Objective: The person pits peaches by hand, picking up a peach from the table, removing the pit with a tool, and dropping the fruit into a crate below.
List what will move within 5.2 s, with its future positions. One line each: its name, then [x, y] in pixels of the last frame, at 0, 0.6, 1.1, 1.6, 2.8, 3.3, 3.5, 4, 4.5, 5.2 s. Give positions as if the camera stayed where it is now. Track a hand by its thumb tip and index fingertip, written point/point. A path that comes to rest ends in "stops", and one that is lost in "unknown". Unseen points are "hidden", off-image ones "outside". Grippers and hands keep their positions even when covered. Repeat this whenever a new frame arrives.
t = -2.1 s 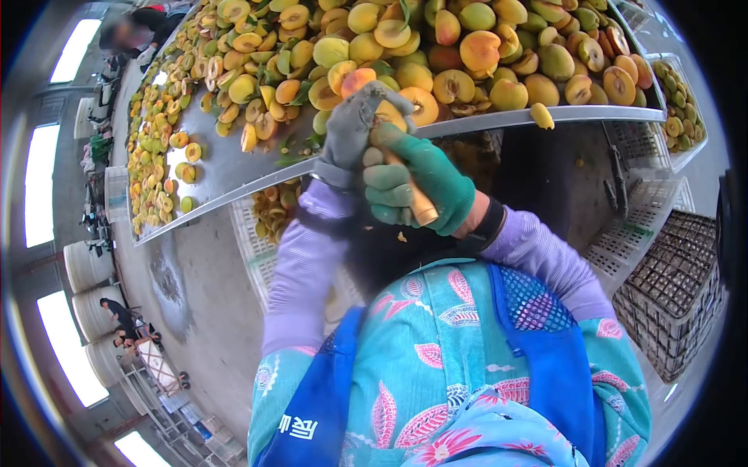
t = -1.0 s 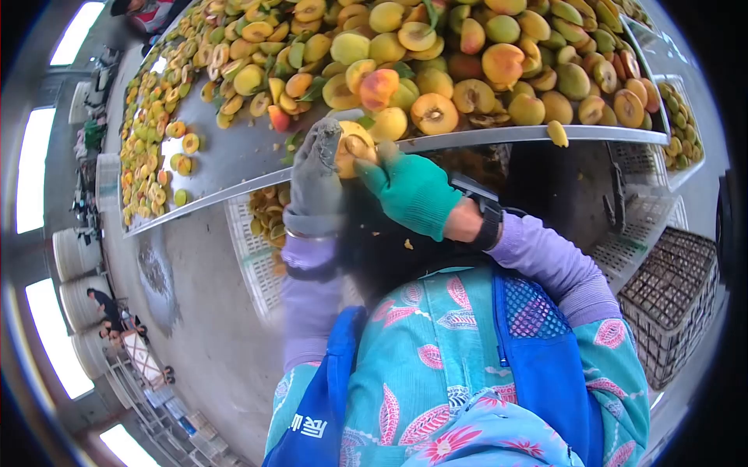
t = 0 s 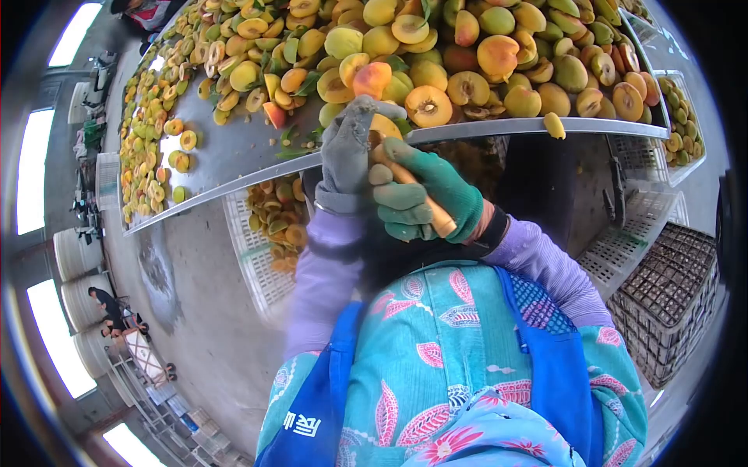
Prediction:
wooden-handled pitting tool: [415, 189] [434, 191] [361, 131] [375, 146] [410, 206] [406, 216] [409, 198] [445, 183] [361, 136] [385, 159]
red-blushed peach half: [275, 114] [274, 114] [338, 125] [361, 128] [382, 141] [393, 140] [377, 133] hidden hidden hidden
yellow-green peach half: [331, 114] [331, 114] [331, 114] [331, 114] [331, 114] [331, 114] [331, 114] [331, 114] [339, 130] [382, 137]
left hand: [364, 104]/[394, 112] [274, 117]/[272, 92] [328, 127]/[339, 97] [332, 112]/[351, 101] [344, 110]/[375, 112] [375, 101]/[400, 120] [345, 102]/[377, 107] [312, 124]/[306, 121] [307, 115]/[337, 97] [375, 117]/[391, 122]
right hand: [391, 141]/[388, 179] [413, 146]/[410, 178] [357, 145]/[376, 139] [365, 159]/[381, 155] [373, 155]/[373, 187] [378, 149]/[371, 183] [388, 145]/[383, 186] [429, 132]/[421, 163] [355, 146]/[374, 147] [372, 156]/[369, 158]

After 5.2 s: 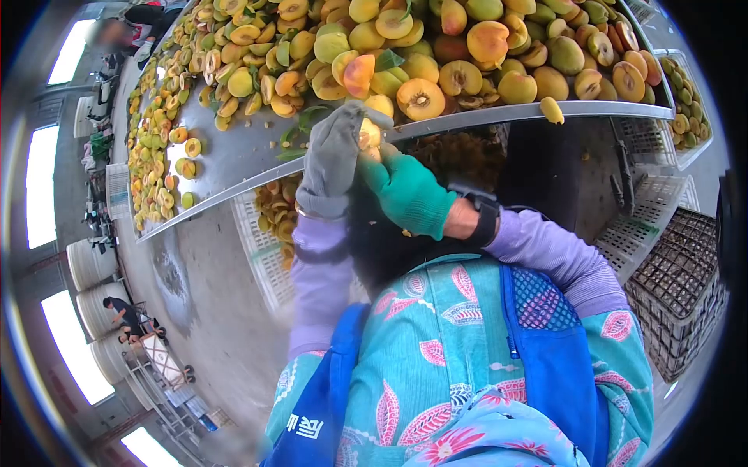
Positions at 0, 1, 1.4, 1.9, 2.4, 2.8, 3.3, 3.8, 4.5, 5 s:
wooden-handled pitting tool: [375, 155] [439, 163] [361, 134] [361, 138] [373, 142] [399, 200] [393, 192] [386, 192] [355, 131] [374, 150]
yellow peach half: hidden hidden [277, 119] [351, 123] [368, 119] [379, 122] [356, 136] [303, 168] hidden hidden
yellow peach half: hidden hidden hidden [307, 113] [307, 113] [307, 113] [307, 113] [307, 113] [329, 123] [355, 146]
left hand: [360, 115]/[379, 118] [256, 177]/[245, 185] [281, 129]/[276, 112] [320, 113]/[345, 96] [341, 104]/[363, 95] [351, 90]/[379, 103] [320, 112]/[364, 121] [273, 155]/[301, 141] [331, 127]/[331, 109] [355, 133]/[359, 120]
right hand: [360, 154]/[361, 155] [422, 126]/[411, 143] [354, 145]/[370, 149] [357, 149]/[379, 147] [359, 150]/[366, 151] [370, 131]/[360, 162] [370, 148]/[375, 183] [361, 146]/[365, 187] [345, 135]/[359, 148] [367, 158]/[378, 158]

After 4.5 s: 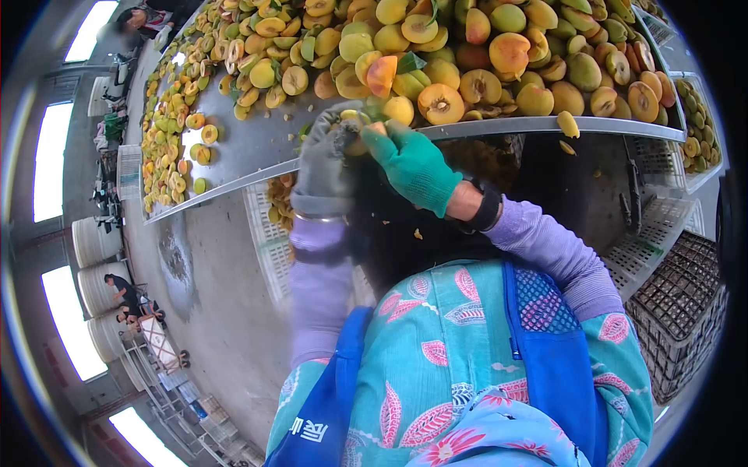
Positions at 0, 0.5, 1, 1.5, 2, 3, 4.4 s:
wooden-handled pitting tool: [376, 130] [394, 149] [400, 153] [429, 194] [450, 176] [401, 139] [424, 188]
yellow peach half: [352, 120] [376, 144] [390, 132] [413, 130] hidden hidden hidden
red-orange peach half: [381, 76] [381, 76] [381, 76] [381, 76] [381, 76] [393, 124] [283, 184]
left hand: [353, 124]/[354, 106] [377, 132]/[381, 120] [370, 121]/[382, 112] [412, 104]/[429, 119] [279, 164]/[272, 158] [367, 100]/[384, 101] [278, 169]/[306, 162]
right hand: [366, 133]/[378, 146] [386, 157]/[396, 158] [390, 152]/[392, 162] [406, 140]/[401, 172] [433, 134]/[428, 160] [392, 150]/[407, 149] [404, 140]/[391, 185]

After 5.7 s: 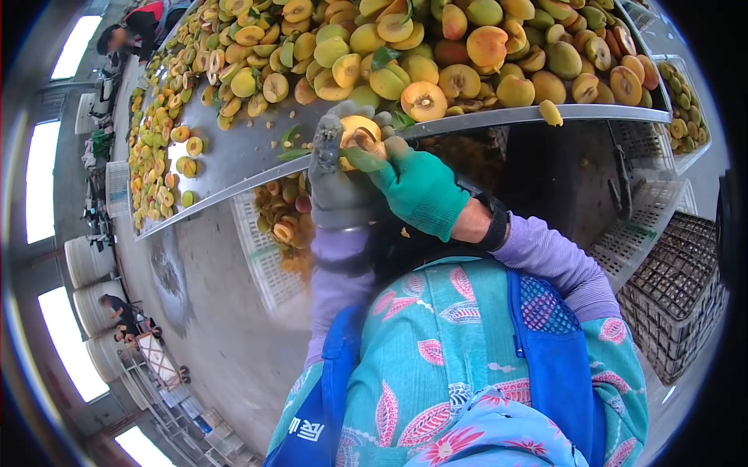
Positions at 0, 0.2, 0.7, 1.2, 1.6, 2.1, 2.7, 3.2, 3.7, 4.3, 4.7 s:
wooden-handled pitting tool: [375, 148] [378, 148] [388, 156] [408, 205] [411, 212] [393, 146] [370, 156] [404, 209] [399, 196] [401, 199] [378, 191]
golden peach half: [359, 138] [360, 139] [376, 141] [386, 140] [278, 204] hidden hidden hidden hidden hidden hidden
yellow peach half: [344, 124] [344, 124] [344, 124] [344, 124] [344, 124] [343, 121] [359, 141] [375, 133] [376, 115] hidden hidden
left hand: [320, 125]/[348, 107] [327, 129]/[343, 111] [350, 121]/[370, 114] [363, 118]/[400, 126] [271, 180]/[275, 170] [354, 113]/[349, 110] [330, 120]/[358, 119] [354, 106]/[377, 117] [356, 89]/[371, 91] [362, 106]/[375, 106] [354, 115]/[379, 114]
right hand: [371, 164]/[374, 145] [371, 162]/[388, 156] [376, 171]/[388, 162] [382, 146]/[366, 177] [381, 171]/[378, 217] [383, 144]/[389, 159] [362, 167]/[386, 165] [369, 149]/[357, 170] [369, 128]/[359, 154] [368, 141]/[360, 156] [359, 147]/[347, 181]

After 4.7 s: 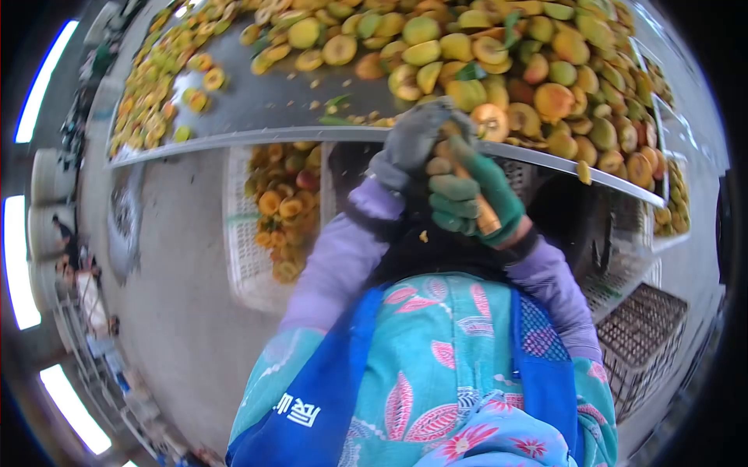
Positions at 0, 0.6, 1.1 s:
wooden-handled pitting tool: [470, 187] [478, 181] [447, 122]
yellow-green peach half: [404, 82] [402, 54] [447, 103]
left hand: [446, 109]/[464, 118] [410, 87]/[391, 68] [441, 88]/[443, 80]
right hand: [461, 141]/[446, 167] [466, 131]/[456, 155] [441, 130]/[454, 137]

